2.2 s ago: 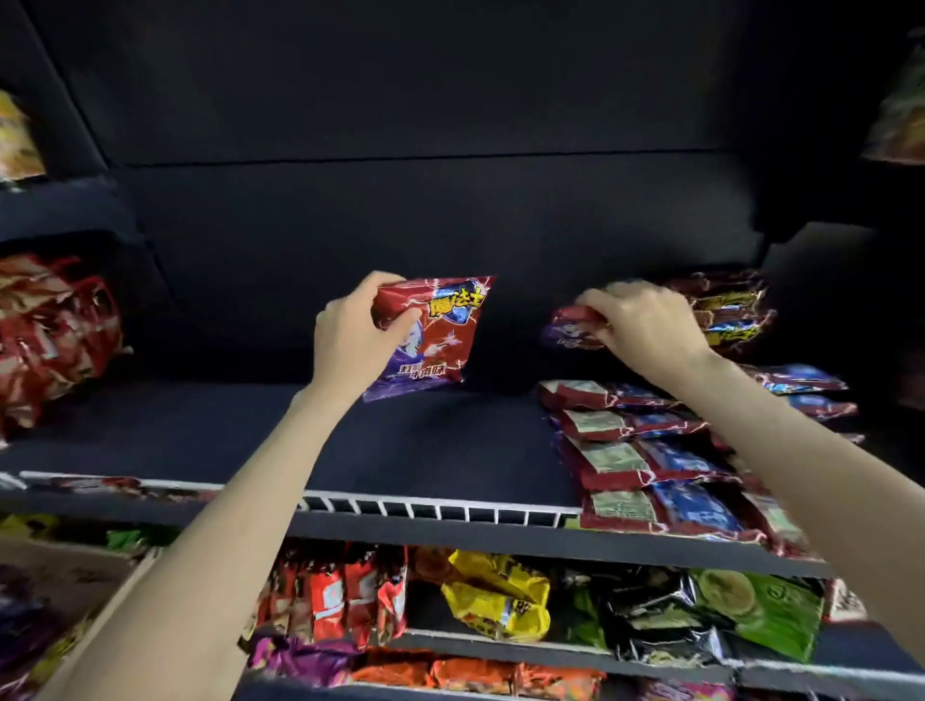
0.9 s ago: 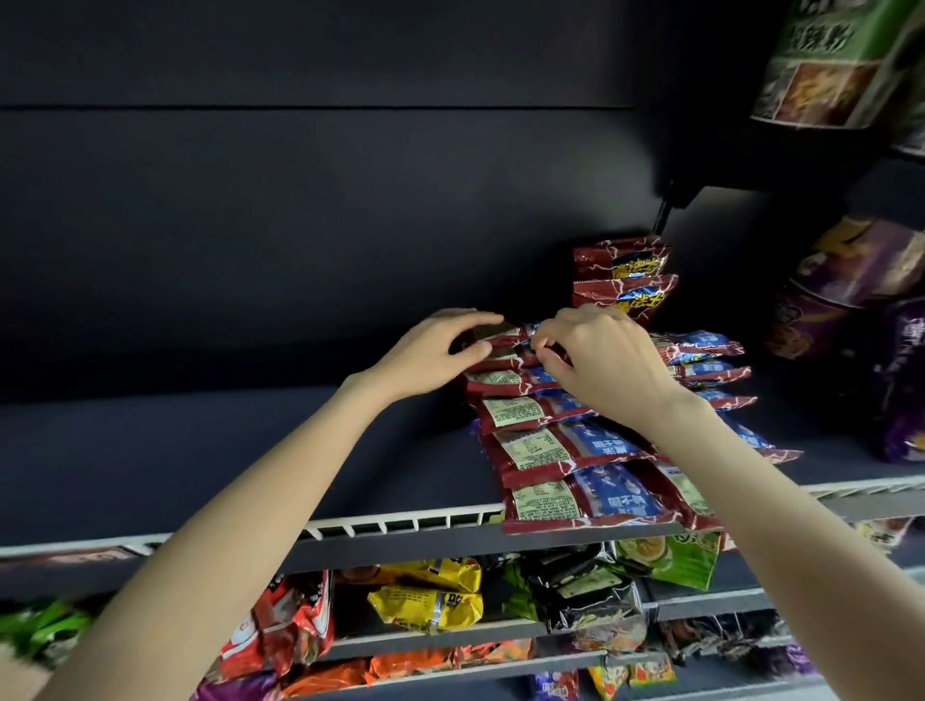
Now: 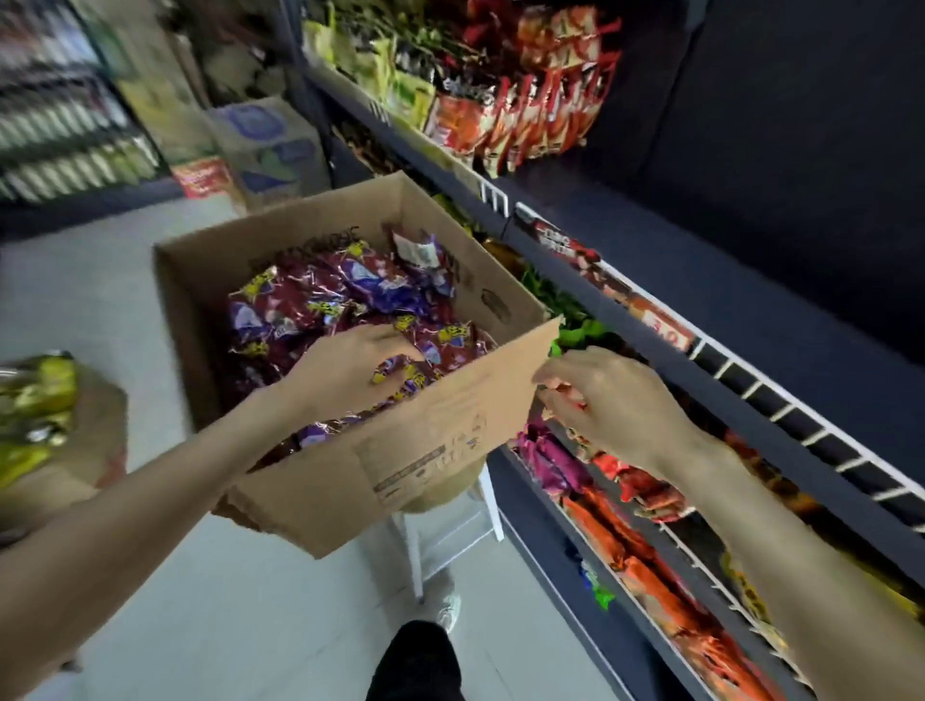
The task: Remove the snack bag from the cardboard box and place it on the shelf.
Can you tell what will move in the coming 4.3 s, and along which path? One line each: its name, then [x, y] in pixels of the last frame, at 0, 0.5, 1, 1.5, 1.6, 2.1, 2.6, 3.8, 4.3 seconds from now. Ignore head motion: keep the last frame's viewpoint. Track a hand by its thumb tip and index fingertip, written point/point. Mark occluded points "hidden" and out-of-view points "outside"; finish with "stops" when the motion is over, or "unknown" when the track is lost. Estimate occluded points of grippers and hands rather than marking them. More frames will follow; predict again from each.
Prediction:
red and purple snack bag: [376, 279] [376, 279] [365, 279] [368, 275] [369, 276] [350, 253] [445, 168] outside outside
red and purple snack bag: [422, 260] [422, 260] [404, 281] [425, 309] [431, 315] [429, 290] [581, 245] outside outside
left hand: [407, 368]/[420, 356] [339, 269]/[334, 257] [347, 261]/[328, 244] [362, 268]/[345, 255] [359, 270]/[346, 251] [331, 251]/[337, 229] [408, 168]/[420, 132] outside outside
right hand: [546, 386]/[532, 376] [413, 257]/[416, 238] [404, 300]/[392, 278] [411, 287]/[390, 243] [412, 294]/[397, 264] [427, 249]/[415, 226] [599, 209]/[618, 201] outside outside

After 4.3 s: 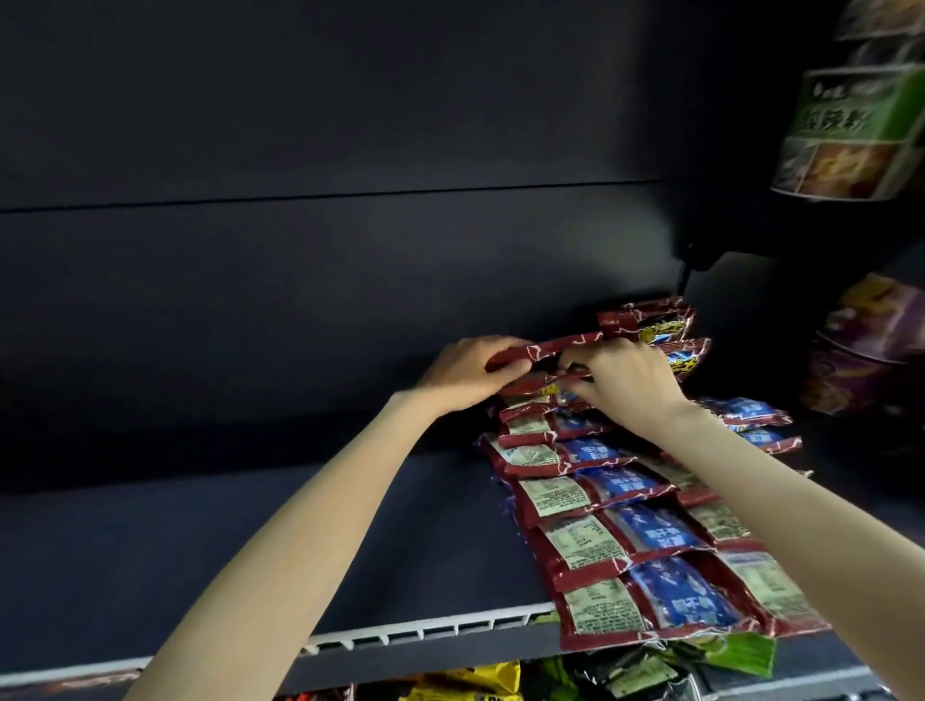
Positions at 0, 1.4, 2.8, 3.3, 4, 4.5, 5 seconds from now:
red and purple snack bag: hidden hidden outside outside outside outside [357, 516]
red and purple snack bag: hidden hidden outside outside outside [274, 599] [434, 589]
left hand: [529, 360]/[535, 347] outside outside outside unknown
right hand: [554, 370]/[555, 348] outside outside outside outside [316, 601]/[294, 557] [475, 612]/[446, 597]

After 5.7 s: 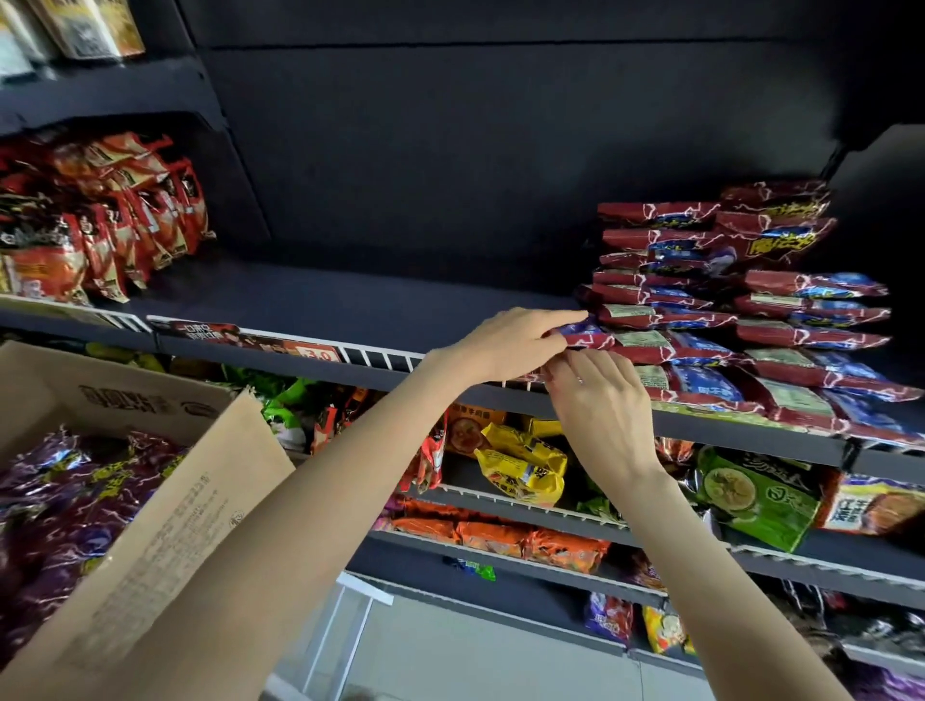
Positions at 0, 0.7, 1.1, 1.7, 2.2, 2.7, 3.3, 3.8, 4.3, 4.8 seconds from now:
red and purple snack bag: [575, 337] [519, 332] stops
red and purple snack bag: hidden hidden hidden [111, 558] [19, 497] [90, 379] [354, 280] [502, 243] [567, 284] [546, 281]
red and purple snack bag: hidden hidden hidden [136, 506] [73, 467] [196, 405] [497, 251] [514, 305] [534, 310] [522, 310]
left hand: [564, 331]/[588, 307] [92, 454]/[114, 452] outside [64, 573]/[79, 534] outside outside [287, 254]/[295, 237] [454, 236]/[465, 209] [534, 291]/[552, 268] [513, 284]/[525, 265]
right hand: [567, 375]/[561, 371] [234, 434]/[236, 428] [77, 483]/[81, 470] [139, 529]/[144, 507] [61, 443]/[78, 412] [212, 398]/[226, 391] [546, 241]/[562, 244] [521, 313]/[528, 301] [555, 323]/[559, 297] [535, 307]/[547, 302]

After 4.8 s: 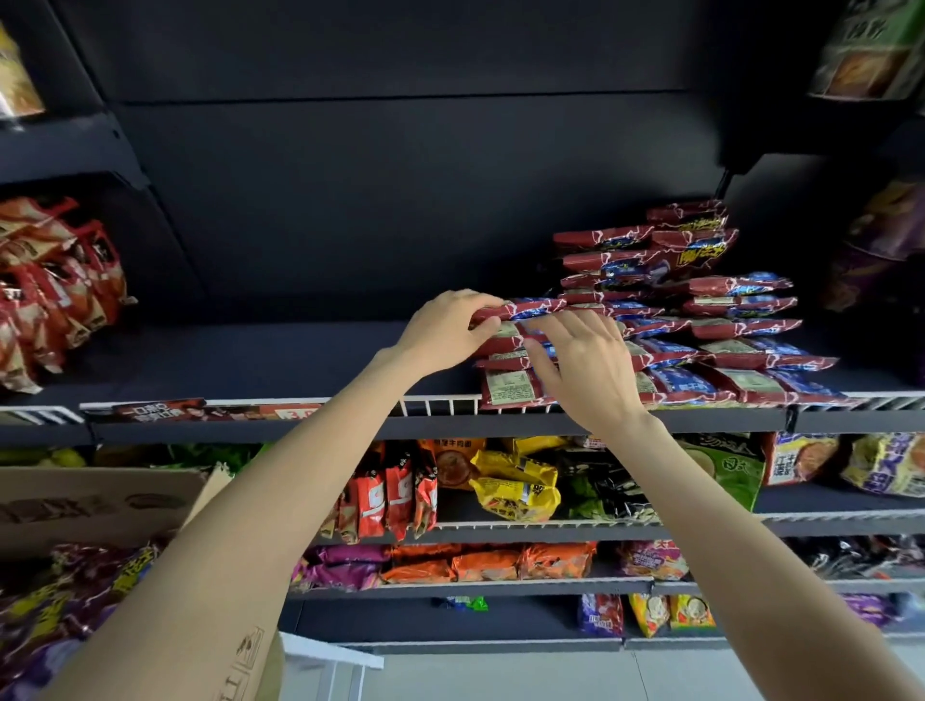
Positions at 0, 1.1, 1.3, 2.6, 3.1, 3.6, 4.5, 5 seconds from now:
red and purple snack bag: [520, 308] hidden hidden hidden [502, 317] stops
red and purple snack bag: hidden outside outside outside [85, 493] [322, 336] [520, 243] [532, 270]
red and purple snack bag: hidden outside outside outside [278, 472] [503, 246] [511, 294] [517, 307]
left hand: [501, 316]/[505, 296] outside outside outside [1, 476]/outside [275, 307]/[261, 306] [506, 231]/[499, 236] [516, 264]/[523, 253]
right hand: [533, 335]/[537, 328] outside outside outside [303, 432]/[293, 442] [551, 218]/[541, 228] [527, 313]/[516, 295] [545, 303]/[539, 279]

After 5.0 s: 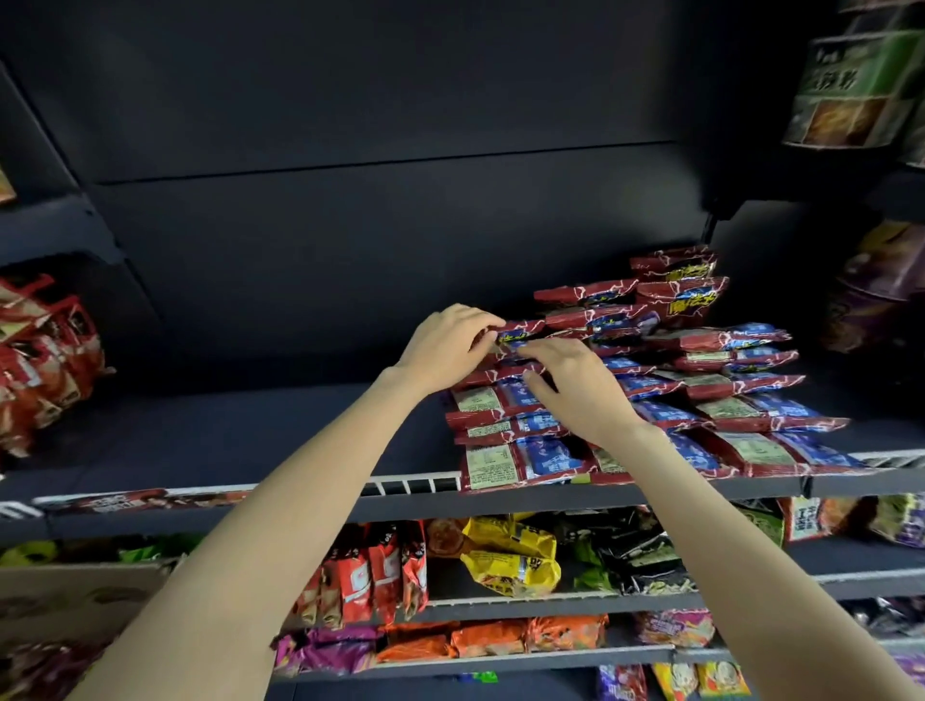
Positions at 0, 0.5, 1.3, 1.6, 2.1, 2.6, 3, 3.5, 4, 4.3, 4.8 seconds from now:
red and purple snack bag: [513, 331] [468, 340] stops
red and purple snack bag: [499, 371] [478, 358] stops
red and purple snack bag: hidden hidden outside outside outside outside [49, 568] [318, 385] [385, 301] [460, 268] [506, 292]
red and purple snack bag: hidden hidden outside outside outside [63, 598] [348, 508] [473, 270] [458, 321] [469, 324] [490, 327]
left hand: [494, 328]/[502, 315] [276, 508]/[287, 509] outside outside outside outside [14, 560]/outside [307, 380]/[275, 351] [369, 313]/[349, 295] [445, 293]/[437, 264] [513, 291]/[510, 282]
right hand: [527, 370]/[520, 343] [335, 490]/[334, 480] outside outside outside [58, 560]/[96, 556] [367, 487]/[380, 475] [503, 256]/[506, 247] [484, 319]/[468, 309] [491, 328]/[479, 301] [521, 342]/[512, 326]

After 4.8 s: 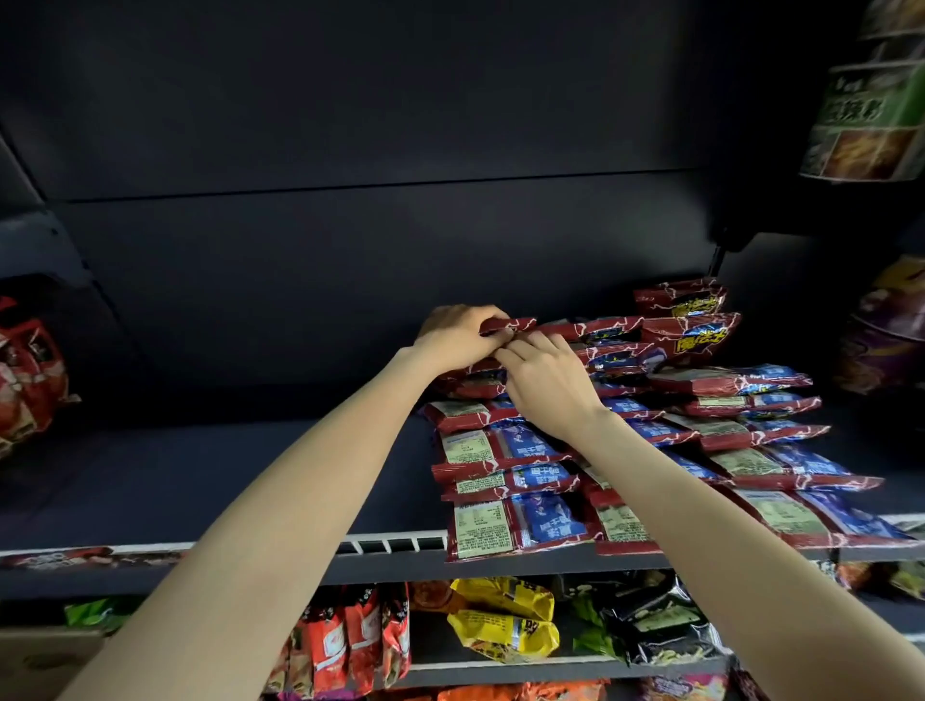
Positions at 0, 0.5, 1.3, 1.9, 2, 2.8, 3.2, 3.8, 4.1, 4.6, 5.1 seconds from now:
red and purple snack bag: [503, 325] [477, 331] stops
red and purple snack bag: [484, 363] [446, 376] stops
red and purple snack bag: hidden hidden hidden outside outside outside outside [156, 525] [279, 448] [396, 495] [318, 525]
red and purple snack bag: hidden hidden hidden outside outside outside outside [352, 516] [360, 517] [392, 533] [299, 583]
left hand: [510, 325]/[506, 314] [391, 370]/[392, 382] outside outside outside outside outside [132, 499]/[107, 466] [268, 444]/[254, 420] [392, 492]/[398, 472] [270, 555]/[296, 518]
right hand: [518, 381]/[509, 362] [450, 370]/[450, 361] outside outside outside outside [3, 679]/outside [389, 535]/[363, 491] [398, 564]/[377, 529] [439, 554]/[407, 534] [298, 597]/[293, 558]

